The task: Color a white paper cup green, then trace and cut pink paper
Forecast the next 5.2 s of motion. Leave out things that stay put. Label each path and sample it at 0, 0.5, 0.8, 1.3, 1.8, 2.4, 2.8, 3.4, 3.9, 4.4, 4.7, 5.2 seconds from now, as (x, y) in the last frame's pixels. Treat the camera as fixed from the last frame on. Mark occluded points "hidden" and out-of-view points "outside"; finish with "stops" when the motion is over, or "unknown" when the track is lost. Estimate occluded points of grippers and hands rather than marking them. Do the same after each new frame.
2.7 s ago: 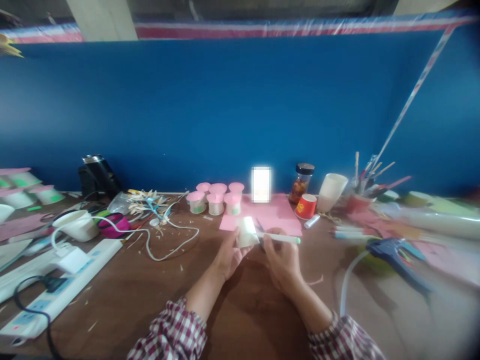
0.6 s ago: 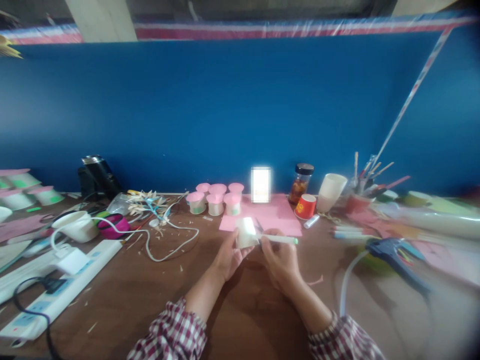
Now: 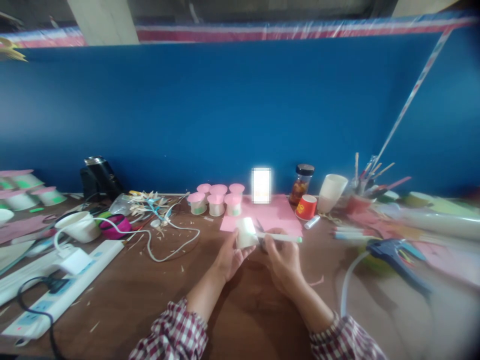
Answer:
green marker with white barrel: (281, 237) (278, 238) (277, 239) stops

